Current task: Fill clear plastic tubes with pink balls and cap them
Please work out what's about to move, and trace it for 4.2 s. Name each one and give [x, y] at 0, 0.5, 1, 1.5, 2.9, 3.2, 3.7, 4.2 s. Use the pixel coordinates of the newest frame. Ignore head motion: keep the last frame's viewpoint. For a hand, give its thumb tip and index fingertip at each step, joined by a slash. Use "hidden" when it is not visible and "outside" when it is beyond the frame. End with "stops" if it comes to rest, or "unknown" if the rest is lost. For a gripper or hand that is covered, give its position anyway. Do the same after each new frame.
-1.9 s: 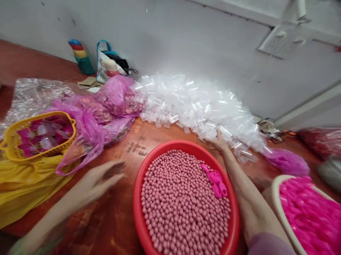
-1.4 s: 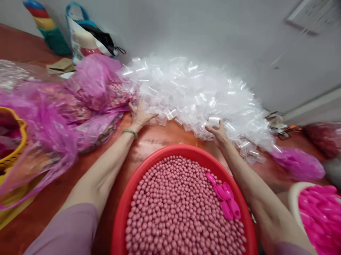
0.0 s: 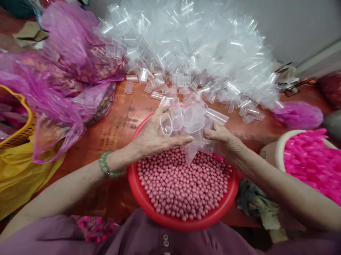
bunch of clear plastic tubes: [191, 126] [183, 131] [182, 132] stops
clear plastic tube: hidden hidden hidden hidden [165, 158] [176, 164] [177, 172] [176, 176]
clear plastic tube: hidden hidden [207, 154] [203, 153] [198, 162] [197, 168] [200, 174] [199, 179]
right hand: [199, 131]/[187, 115] [189, 140]/[184, 117] [202, 141]/[205, 124] [205, 155]/[198, 147] [204, 165]/[199, 163] [202, 174]/[198, 173] [196, 189]/[199, 180] [198, 184]/[191, 181]

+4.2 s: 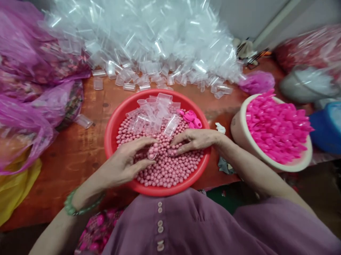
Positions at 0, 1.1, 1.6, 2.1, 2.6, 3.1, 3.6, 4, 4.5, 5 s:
clear plastic tube: [153, 151] [146, 152] [137, 151] [144, 149] [144, 153] [130, 147] [125, 148] [130, 149] [130, 145] [129, 150]
bright pink cap: hidden [192, 117] [192, 114] [164, 139] [157, 146] [154, 144] [153, 145] [148, 155] [146, 141] [128, 138]
left hand: [155, 158]/[157, 140] [145, 156]/[153, 141] [139, 153]/[148, 141] [148, 156]/[157, 142] [151, 160]/[160, 146] [146, 151]/[141, 142] [142, 147]/[138, 142] [148, 153]/[141, 138] [139, 148]/[140, 137] [141, 152]/[149, 144]
right hand: [176, 154]/[171, 155] [191, 122]/[195, 115] [191, 120]/[194, 118] [154, 153]/[150, 141] [147, 161]/[158, 153] [151, 152]/[153, 152] [154, 152]/[149, 140] [148, 164]/[134, 149] [143, 148]/[146, 139] [128, 141]/[129, 135]

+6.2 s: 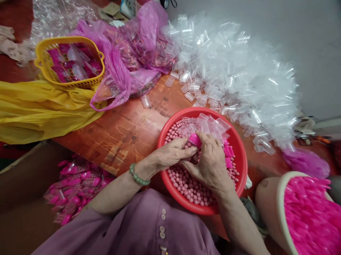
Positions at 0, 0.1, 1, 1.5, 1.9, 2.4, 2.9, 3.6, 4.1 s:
clear plastic tube: [191, 149] [190, 150] [188, 150] [187, 150] [153, 154] hidden hidden hidden hidden
clear plastic tube: hidden hidden hidden hidden [206, 181] [210, 170] [209, 166] [203, 165] [202, 155]
bright pink cap: [195, 140] [194, 141] [193, 139] [189, 139] [155, 144] hidden hidden hidden hidden
left hand: [203, 150]/[199, 154] [204, 151]/[198, 155] [197, 143]/[194, 157] [195, 147]/[190, 158] [158, 156]/[167, 154] [79, 182]/[81, 169] [188, 175]/[191, 159] [209, 173]/[210, 170] [208, 159]/[202, 154]
right hand: [179, 156]/[194, 130] [180, 156]/[193, 131] [177, 154]/[195, 131] [174, 154]/[189, 133] [211, 151]/[225, 124] [210, 169]/[201, 166] [208, 168]/[203, 164] [207, 170]/[204, 161] [202, 172]/[207, 172]

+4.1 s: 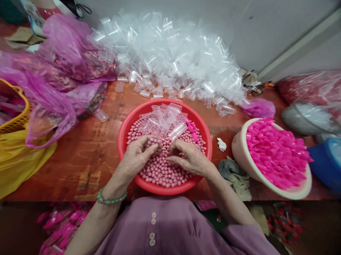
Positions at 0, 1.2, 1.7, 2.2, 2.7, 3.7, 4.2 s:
clear plastic tube: [154, 144] [156, 158] [151, 158] [155, 158] [147, 168] [157, 162] [152, 161]
bright pink cap: hidden [174, 162] [171, 162] [169, 161] [177, 142] [164, 148] [155, 148]
left hand: [162, 144]/[161, 142] [173, 158]/[165, 153] [169, 154]/[163, 149] [169, 154]/[171, 147] [153, 151]/[166, 154] [167, 160]/[170, 165] [160, 156]/[166, 161]
right hand: [166, 158]/[171, 155] [174, 167]/[172, 146] [171, 167]/[163, 152] [169, 165]/[163, 146] [177, 145]/[183, 141] [164, 151]/[165, 147] [152, 170]/[150, 141]

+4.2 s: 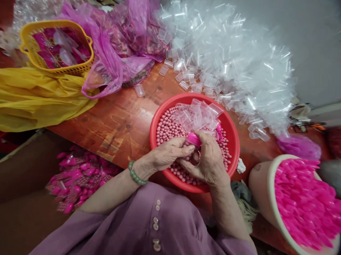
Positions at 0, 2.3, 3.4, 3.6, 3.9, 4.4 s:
clear plastic tube: hidden hidden [185, 130] [184, 136] [186, 130] [187, 140]
clear plastic tube: hidden [204, 135] [206, 143] [205, 140] [208, 135] [203, 145]
right hand: [177, 158]/[192, 130] [202, 143]/[203, 134] [198, 150]/[201, 134] [200, 145]/[203, 131] [202, 141]/[209, 136] [195, 144]/[203, 149]

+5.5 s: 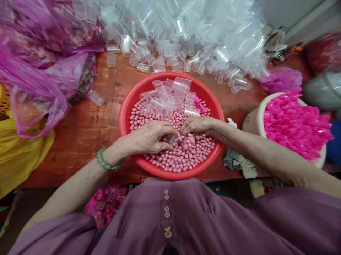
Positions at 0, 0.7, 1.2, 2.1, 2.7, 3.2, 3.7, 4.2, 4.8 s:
clear plastic tube: [170, 140] [168, 130] [157, 127] [177, 131] [180, 126] [167, 123] [165, 128] [160, 133] [157, 131]
clear plastic tube: [187, 141] [183, 135] [181, 133] [187, 131] [189, 133] [186, 134] hidden hidden hidden
left hand: [172, 146]/[176, 139] [171, 136]/[176, 125] [155, 130]/[156, 130] [170, 137]/[173, 140] [178, 133]/[183, 123] [165, 126]/[178, 112] [170, 137]/[180, 121] [168, 144]/[180, 123] [166, 141]/[173, 126]
right hand: [183, 137]/[188, 137] [179, 131]/[184, 138] [175, 146]/[179, 134] [188, 137]/[183, 126] [186, 138]/[187, 134] [184, 141]/[188, 136] [168, 138]/[166, 126] [162, 139]/[159, 129] [160, 137]/[164, 124]

